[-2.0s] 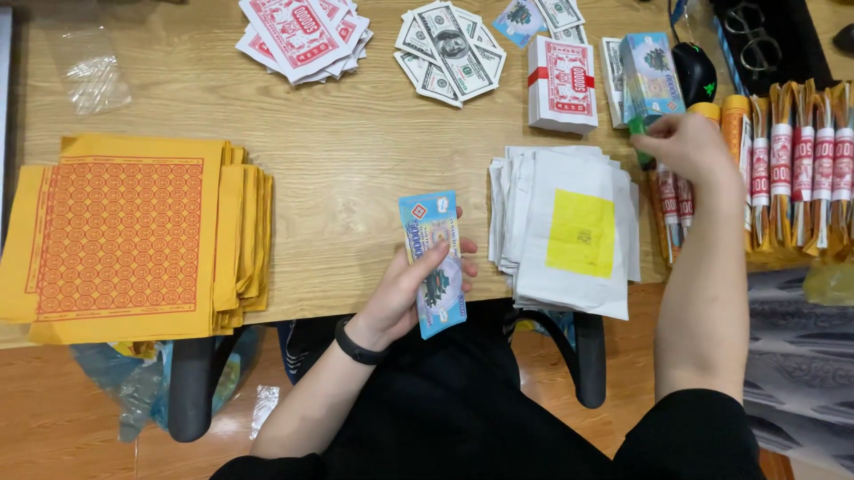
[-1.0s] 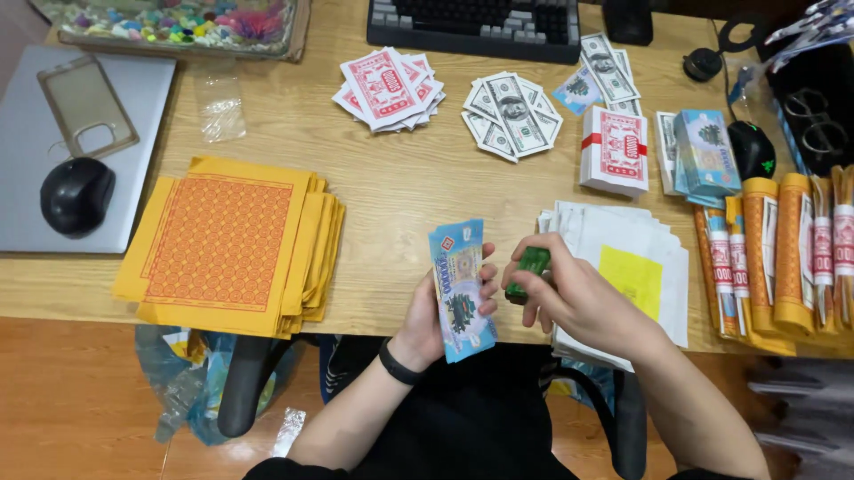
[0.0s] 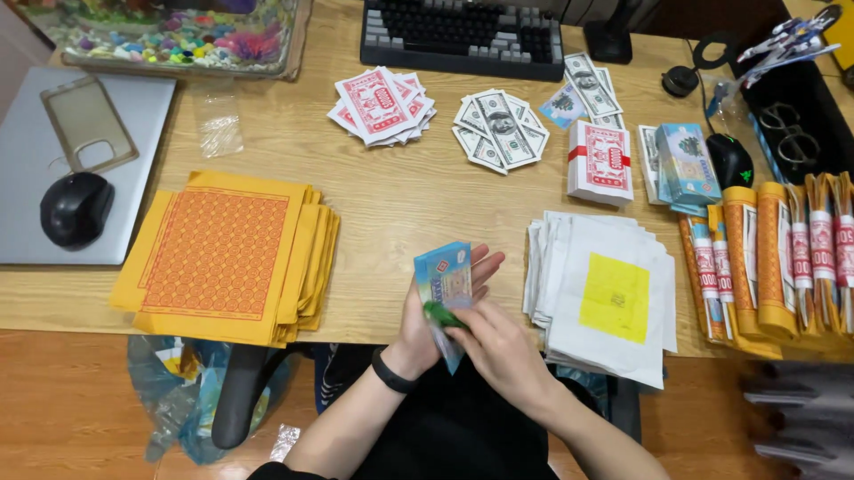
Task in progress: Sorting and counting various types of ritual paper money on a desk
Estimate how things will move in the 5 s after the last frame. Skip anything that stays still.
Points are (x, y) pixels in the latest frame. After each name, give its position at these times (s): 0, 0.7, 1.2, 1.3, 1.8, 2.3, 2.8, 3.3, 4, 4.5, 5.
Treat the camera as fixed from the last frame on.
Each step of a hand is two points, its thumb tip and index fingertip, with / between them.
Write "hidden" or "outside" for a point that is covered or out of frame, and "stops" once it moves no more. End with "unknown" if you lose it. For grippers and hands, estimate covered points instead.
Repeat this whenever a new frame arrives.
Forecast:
green lighter: (444, 316) (426, 323) (449, 267) (495, 268) (408, 292) (415, 323) (439, 284) (417, 298) (406, 309) (420, 284) (422, 285)
fannable stack of blue paper notes: (446, 301) (441, 313) (429, 298) (426, 295) (420, 295) (430, 299) (432, 299) (431, 294) (427, 294) (427, 297) (442, 292)
left hand: (432, 263)/(486, 249) (416, 261)/(461, 235) (408, 261)/(458, 240) (403, 256)/(453, 230) (380, 259)/(433, 225) (401, 264)/(457, 232) (417, 280)/(459, 251) (391, 255)/(439, 225) (396, 250)/(447, 223) (394, 252)/(441, 232) (353, 286)/(392, 266)
right hand: (450, 330)/(450, 312) (444, 319)/(434, 313) (448, 282)/(451, 248) (493, 273)/(492, 247) (406, 299)/(417, 285) (430, 308)/(422, 309) (446, 300)/(445, 276) (438, 294)/(428, 290) (422, 303)/(413, 297) (419, 291)/(421, 277) (423, 297)/(426, 281)

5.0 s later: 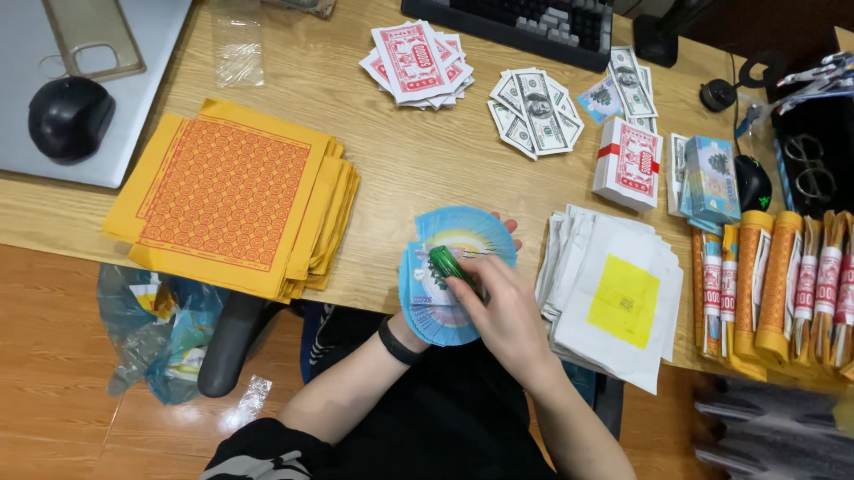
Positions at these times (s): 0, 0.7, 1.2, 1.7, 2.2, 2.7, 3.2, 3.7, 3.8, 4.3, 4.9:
green lighter: (450, 268) (457, 263) (460, 294) (481, 270) (454, 280) (446, 258) (447, 256) (487, 242) (487, 246) (569, 299) (704, 254)
fannable stack of blue paper notes: (455, 275) (452, 271) (450, 279) (450, 273) (444, 275) (435, 263) (449, 253) (493, 223) (489, 225) (506, 285) (509, 262)
left hand: (365, 255)/(406, 241) (365, 255)/(400, 245) (373, 255)/(404, 251) (373, 257)/(400, 254) (381, 249)/(404, 249) (408, 226)/(430, 229) (429, 214)/(450, 220) (477, 251)/(481, 242) (471, 251)/(471, 243) (488, 281)/(480, 272) (486, 264)/(479, 250)
right hand: (449, 280)/(455, 264) (453, 277)/(461, 267) (465, 294)/(460, 279) (479, 284)/(479, 261) (459, 282)/(458, 273) (441, 268)/(450, 255) (442, 273)/(448, 248) (472, 251)/(492, 235) (474, 252)/(491, 235) (554, 306)/(564, 281) (699, 265)/(711, 253)

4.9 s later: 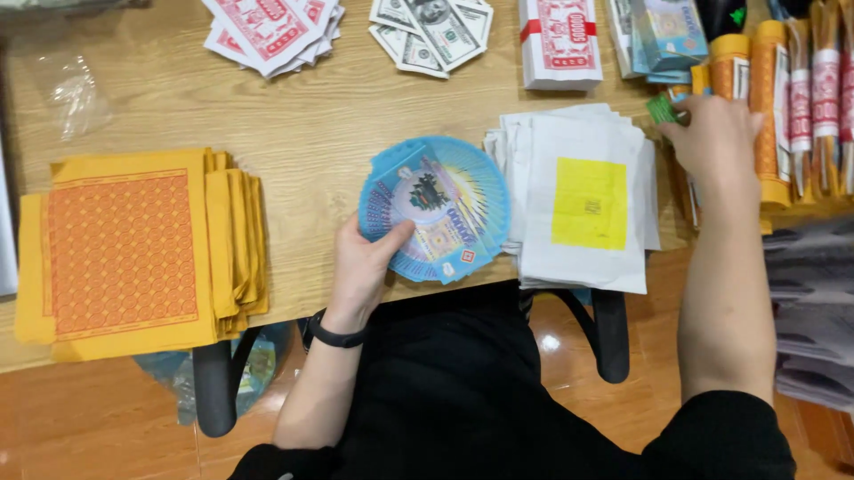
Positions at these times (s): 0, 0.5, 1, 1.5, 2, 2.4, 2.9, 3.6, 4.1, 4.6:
green lighter: (663, 112) (650, 119) (636, 126) stops
fannable stack of blue paper notes: (435, 209) (421, 201) (387, 194) (397, 187) (384, 193) (372, 194) (370, 191) (366, 192) stops
left hand: (410, 222)/(400, 208) (394, 220)/(384, 200) (366, 212)/(346, 200) (382, 222)/(362, 198) (374, 220)/(361, 204) (364, 217)/(349, 198) (366, 213)/(349, 196) (363, 213)/(348, 198) (354, 211)/(338, 194) (357, 204)/(345, 194)
right hand: (663, 124)/(675, 105) (606, 105)/(599, 105) (481, 197)/(474, 151) (403, 214)/(418, 174) (427, 208)/(464, 135) (444, 203)/(468, 139) (439, 194)/(444, 138) (422, 172)/(418, 121) (433, 183)/(435, 137) (425, 180)/(431, 170)

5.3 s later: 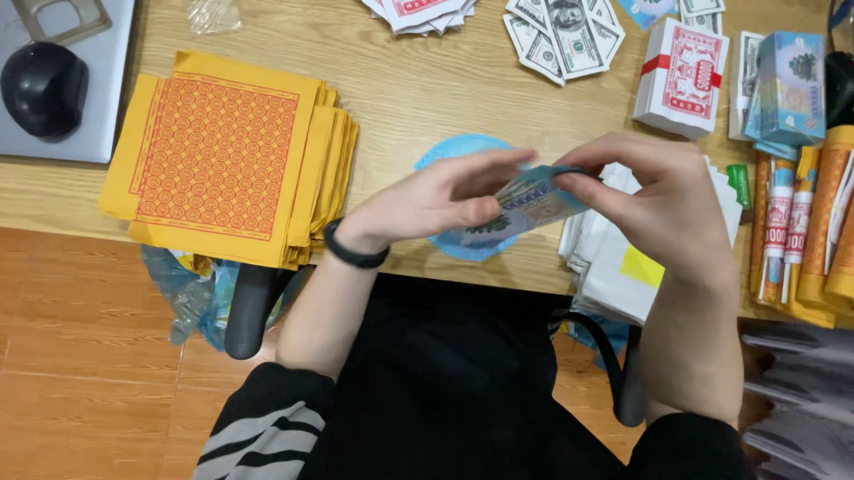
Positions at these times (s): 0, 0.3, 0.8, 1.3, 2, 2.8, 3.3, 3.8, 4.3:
small bunch of blue paper notes: (520, 208) (525, 160) (524, 158) (313, 8) (301, 46) stops
left hand: (497, 208)/(534, 154) (532, 195)/(556, 181) (513, 187)/(544, 191) outside (487, 218)/(489, 202) (481, 213)/(496, 198) (481, 211)/(497, 198) (481, 208)/(490, 173) (527, 209)/(554, 189)
right hand: (561, 179)/(565, 164) (605, 100)/(599, 77) (566, 132)/(566, 74) (608, 181)/(612, 131) (558, 165)/(552, 145) (515, 182)/(510, 146) (516, 184)/(516, 150) (522, 176)/(516, 108) (559, 130)/(589, 53)

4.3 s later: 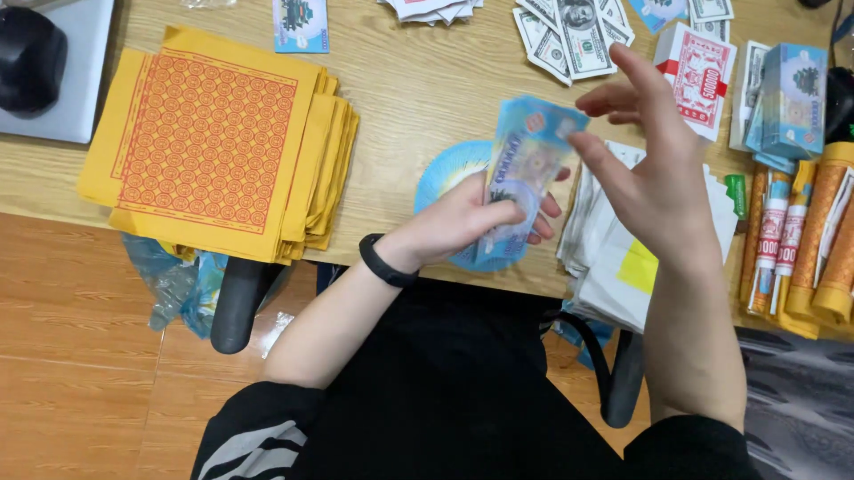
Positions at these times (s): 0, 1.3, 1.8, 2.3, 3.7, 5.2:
small bunch of blue paper notes: (520, 180) hidden hidden outside outside outside
right hand: (575, 131)/(613, 53) (577, 137)/(587, 91) (563, 135)/(568, 96) (439, 118)/(426, 86) (342, 63)/(303, 33) (343, 67)/(308, 43)

